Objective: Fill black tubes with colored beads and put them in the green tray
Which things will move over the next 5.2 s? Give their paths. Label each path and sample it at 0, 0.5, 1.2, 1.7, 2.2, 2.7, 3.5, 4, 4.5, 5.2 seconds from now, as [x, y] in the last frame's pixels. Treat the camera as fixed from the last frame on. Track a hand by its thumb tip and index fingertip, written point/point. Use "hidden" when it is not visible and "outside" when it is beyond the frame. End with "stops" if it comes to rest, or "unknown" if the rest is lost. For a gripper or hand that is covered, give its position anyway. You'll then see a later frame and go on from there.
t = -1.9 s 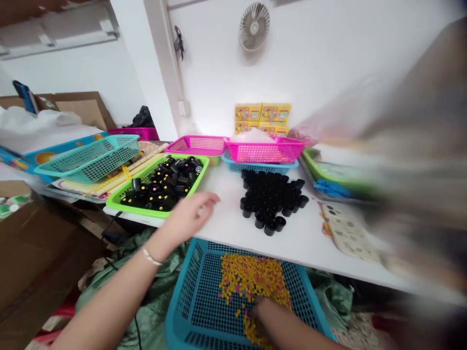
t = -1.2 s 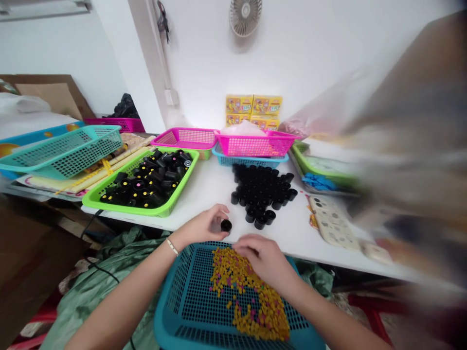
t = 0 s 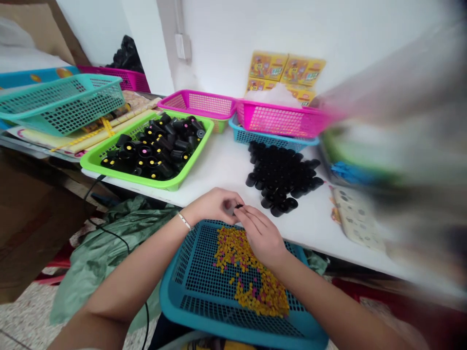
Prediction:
black tube: [238, 208] [238, 210] [239, 211] [159, 152] hidden hidden hidden hidden hidden hidden
black tube: hidden hidden hidden hidden hidden [270, 202] [243, 211] stops
left hand: [236, 220]/[243, 210] [241, 221]/[239, 212] [240, 224]/[237, 211] [176, 162]/[178, 150] [130, 104]/[130, 102] [268, 211]/[266, 196] [241, 220]/[240, 210] [239, 221]/[238, 212] [240, 223]/[239, 213] [239, 222]/[235, 212]
right hand: [247, 223]/[233, 211] [241, 206]/[238, 200] [241, 206]/[239, 199] [262, 254]/[253, 246] unknown

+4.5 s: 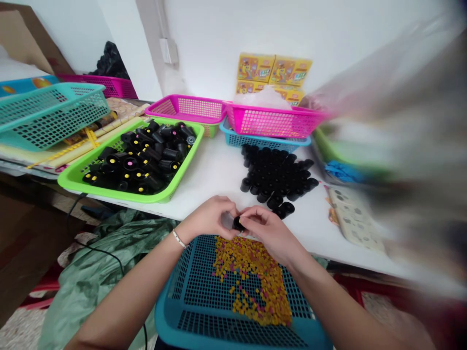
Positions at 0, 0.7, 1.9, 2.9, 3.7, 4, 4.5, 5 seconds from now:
black tube: hidden hidden hidden [229, 216] [228, 217] [229, 218] [217, 220] [83, 163]
left hand: [236, 233]/[234, 223] [235, 232]/[230, 222] [103, 129]/[96, 128] [226, 226]/[236, 199] [227, 226]/[236, 213] [228, 227]/[234, 216] [214, 232]/[222, 216] [84, 166]/[76, 163]
right hand: [241, 218]/[242, 220] [239, 217]/[233, 216] [237, 313]/[225, 301] [251, 242]/[246, 245] [242, 231]/[229, 220] [241, 224]/[227, 214] [247, 244]/[235, 221] [247, 301]/[238, 303]

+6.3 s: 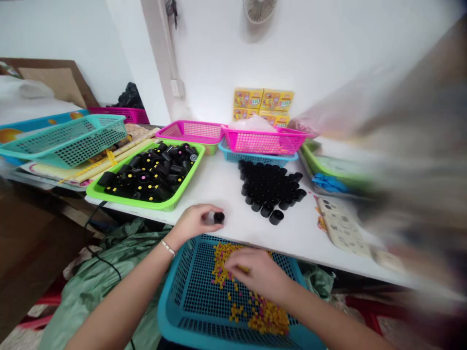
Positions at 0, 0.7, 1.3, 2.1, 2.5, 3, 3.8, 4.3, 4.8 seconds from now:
black tube: [218, 218] [217, 220] [218, 219] [200, 223] [101, 175] [103, 178] [107, 183] stops
left hand: [220, 226]/[220, 212] [220, 230]/[222, 215] [219, 229]/[223, 213] [206, 230]/[206, 213] [111, 173]/[106, 170] [206, 199]/[206, 181] [233, 230]/[233, 223] [230, 234]/[238, 210] [229, 235]/[240, 204]
right hand: [229, 267]/[222, 273] [229, 221]/[211, 213] [221, 212]/[217, 206] [223, 223]/[221, 217] [219, 309]/[216, 309] [239, 310]/[227, 295] [244, 308]/[239, 308] [235, 224]/[228, 226] [239, 236]/[223, 226]

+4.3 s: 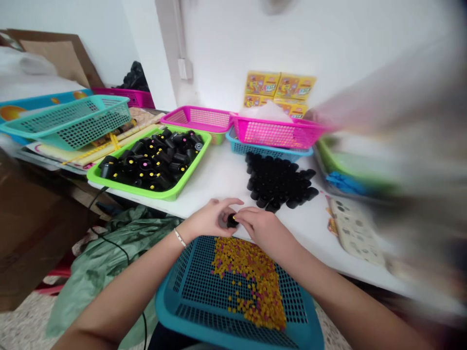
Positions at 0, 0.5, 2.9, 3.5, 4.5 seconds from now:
bunch of black tubes: hidden hidden [274, 195] [243, 203] [243, 202]
left hand: [233, 229]/[243, 205] [232, 230]/[245, 199] [272, 216]/[257, 170] [250, 224]/[239, 183] [234, 223]/[237, 214]
right hand: [239, 219]/[232, 222] [243, 233]/[226, 220] [312, 188]/[303, 186] [256, 191]/[246, 190] [241, 299]/[237, 302]

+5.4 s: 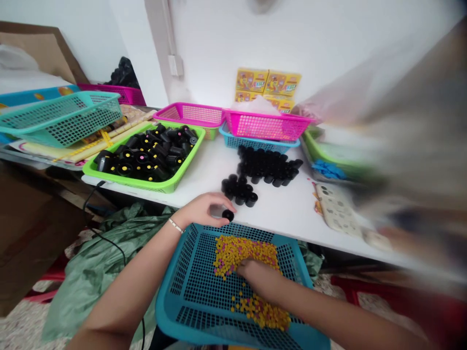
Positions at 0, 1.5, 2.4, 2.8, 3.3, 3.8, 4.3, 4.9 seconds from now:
left hand: [229, 222]/[237, 214] [230, 215]/[235, 205] [227, 221]/[236, 205] [221, 224]/[236, 187] [219, 222]/[235, 185] [219, 220]/[233, 183] [218, 220]/[233, 182] [218, 220]/[235, 188]

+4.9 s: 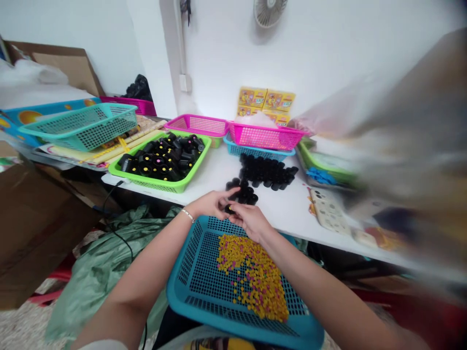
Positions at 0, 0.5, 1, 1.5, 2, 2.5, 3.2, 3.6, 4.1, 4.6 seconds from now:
black tube: [229, 208] [158, 172] hidden hidden hidden hidden hidden hidden hidden hidden
black tube: hidden [233, 197] [233, 197] [228, 205] [228, 207] [227, 207] [226, 206] hidden hidden hidden
black tube: hidden hidden hidden [231, 188] [231, 188] [231, 188] [231, 188] [231, 188] [231, 188] [231, 206]
left hand: [224, 218]/[239, 190] [170, 176]/[176, 164] [228, 200]/[232, 185] [233, 215]/[231, 192] [231, 218]/[233, 192] [231, 216]/[234, 193] [230, 215]/[232, 205] [181, 175]/[183, 163] [233, 196]/[234, 182] [233, 212]/[235, 203]
right hand: [231, 206]/[228, 203] [244, 274]/[235, 273] unknown

